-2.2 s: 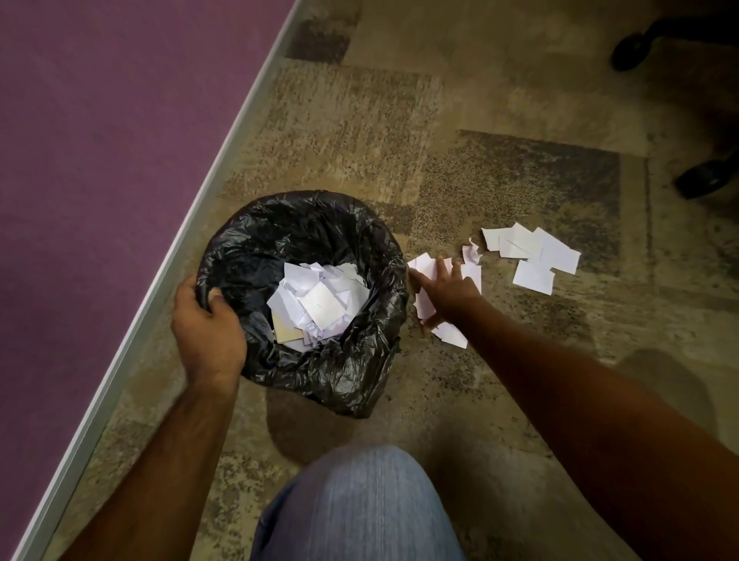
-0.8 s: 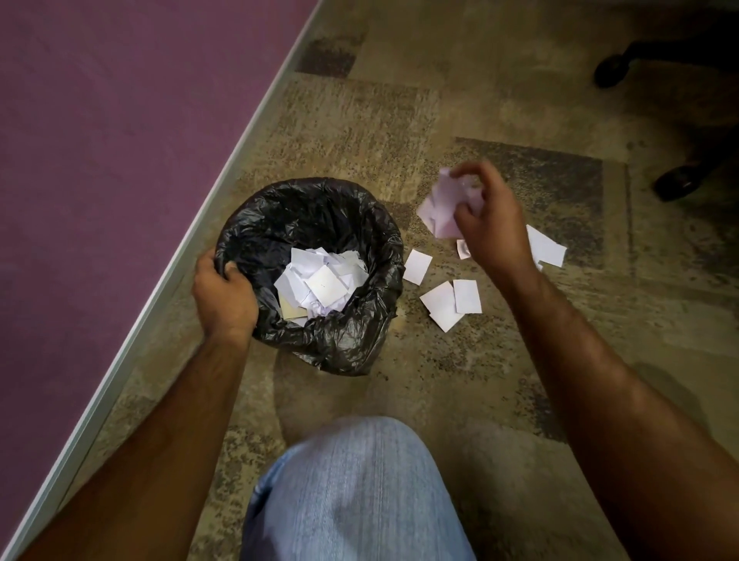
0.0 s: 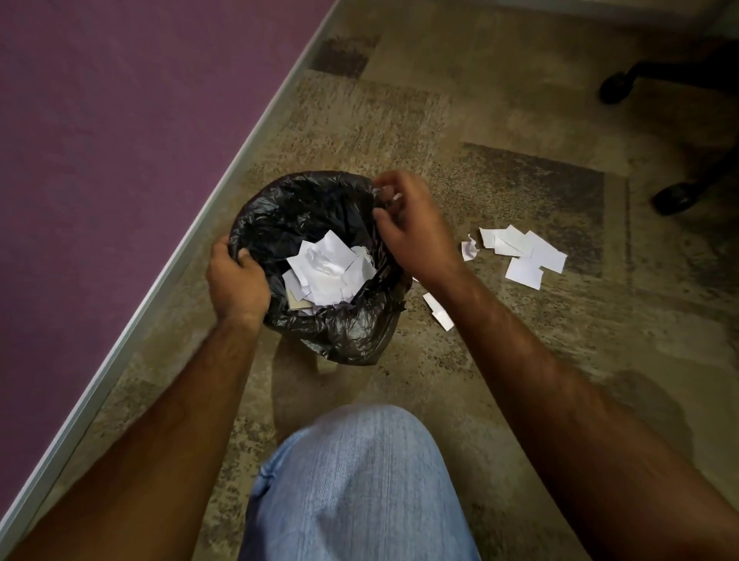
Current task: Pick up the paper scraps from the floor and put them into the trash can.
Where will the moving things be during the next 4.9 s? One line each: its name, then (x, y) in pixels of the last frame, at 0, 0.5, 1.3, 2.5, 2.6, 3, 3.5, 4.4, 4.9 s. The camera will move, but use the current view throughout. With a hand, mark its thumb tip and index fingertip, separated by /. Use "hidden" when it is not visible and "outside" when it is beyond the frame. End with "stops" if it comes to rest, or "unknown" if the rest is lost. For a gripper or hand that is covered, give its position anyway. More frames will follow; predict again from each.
small bunch of white paper squares: (439, 311) (439, 311) (440, 300) (441, 203) (409, 185) (329, 269) stops
right hand: (381, 211)/(377, 186) (462, 286)/(471, 272) (429, 324)/(424, 296) (444, 213)/(440, 207) (417, 197)/(415, 179) (349, 240)/(370, 225) (439, 246)/(454, 237) (417, 271)/(420, 248) (415, 288)/(408, 272)

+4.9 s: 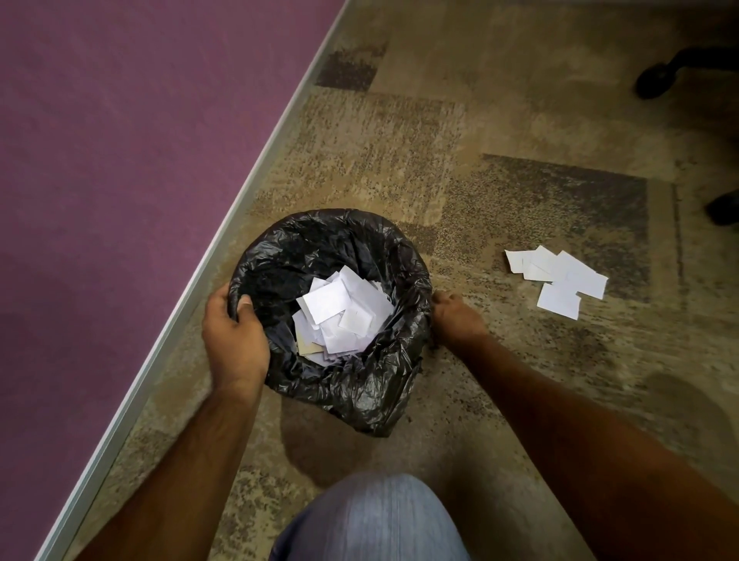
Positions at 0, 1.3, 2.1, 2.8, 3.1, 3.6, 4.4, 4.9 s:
trash can with black liner: (331, 316) (329, 314) (371, 312) (448, 322) (448, 322) (450, 325) (448, 322) (454, 322)
bunch of overlapping white paper pieces: (562, 275) (562, 275) (562, 275) (562, 275) (569, 272) (551, 277) (559, 284) (528, 214)
left hand: (243, 295)/(237, 280) (241, 296)/(237, 281) (287, 284)/(285, 273) (368, 276)/(364, 257) (368, 274)/(363, 256) (371, 270)/(362, 251) (366, 269)/(363, 254) (370, 271)/(367, 256)
right hand: (436, 323)/(428, 305) (352, 300)/(333, 250) (441, 270)/(438, 264) (566, 282)/(578, 275) (546, 313)/(568, 282) (539, 308)/(560, 257) (571, 292)/(560, 291) (534, 208)/(548, 196)

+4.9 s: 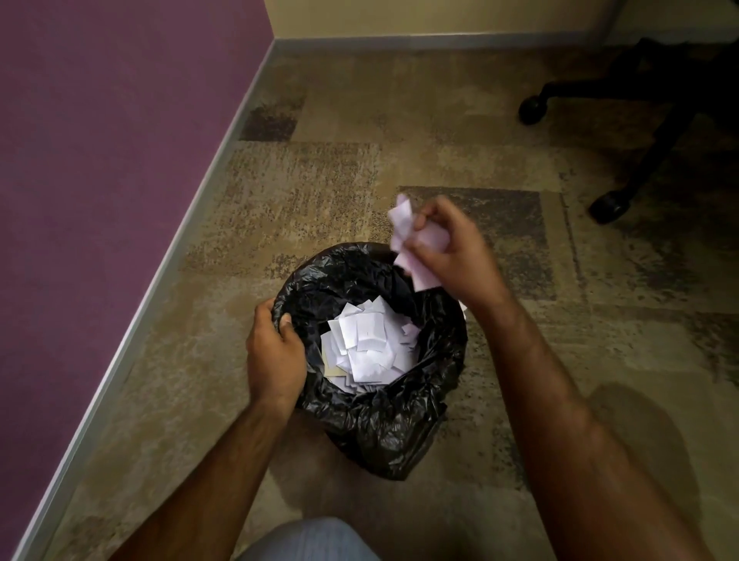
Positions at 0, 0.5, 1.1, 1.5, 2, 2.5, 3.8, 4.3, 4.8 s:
bunch of overlapping white paper pieces: (416, 243) (375, 310) stops
white paper scrap: hidden hidden (450, 277) (445, 275) hidden hidden (352, 371) stops
small white paper scrap: (463, 307) hidden hidden hidden hidden hidden hidden hidden (455, 266)
right hand: (408, 240)/(415, 229) (399, 237)/(401, 231) (449, 311)/(457, 281) (446, 305)/(444, 263) (451, 294)/(442, 277) (442, 305)/(443, 303) (434, 240)/(443, 241) unknown

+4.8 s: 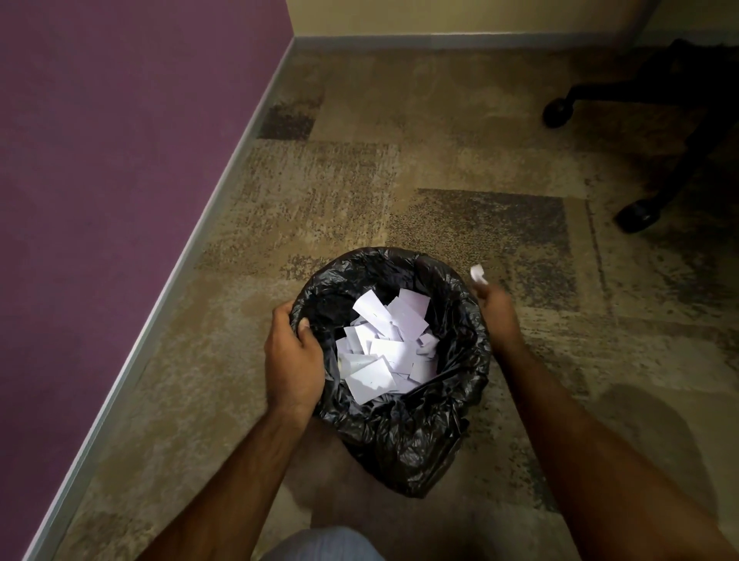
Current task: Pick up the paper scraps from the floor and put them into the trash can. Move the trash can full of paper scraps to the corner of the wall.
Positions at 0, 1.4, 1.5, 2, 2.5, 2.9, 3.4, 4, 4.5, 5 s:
trash can with black liner: (390, 360) (389, 354) (392, 357) outside hidden hidden hidden outside outside outside
left hand: (300, 319)/(299, 304) (307, 322)/(304, 323) (304, 326)/(301, 327) (420, 376)/(397, 298) unknown
right hand: (469, 286)/(470, 282) (465, 323)/(480, 336) (481, 324)/(493, 340) outside unknown

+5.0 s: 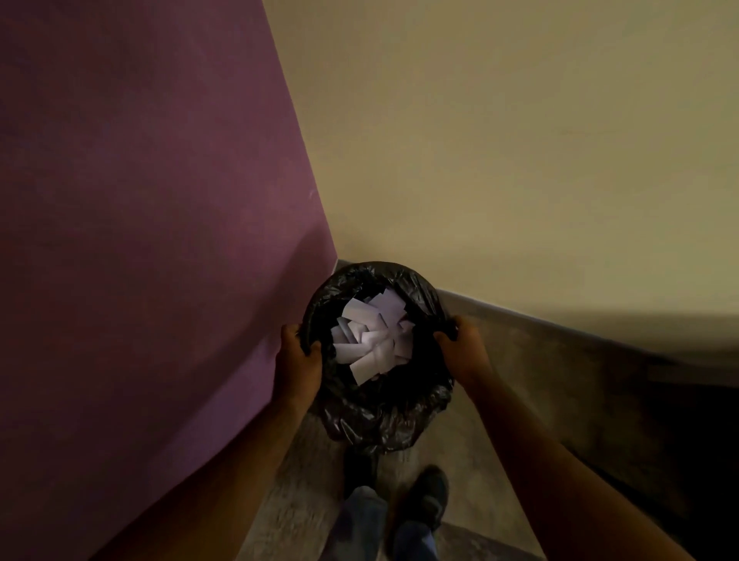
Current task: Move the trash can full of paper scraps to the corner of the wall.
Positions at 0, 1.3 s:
trash can with black liner: (379, 352) (359, 302)
left hand: (318, 342)/(305, 326) (327, 313)/(317, 291)
right hand: (438, 335)/(439, 329) (391, 310)/(403, 289)

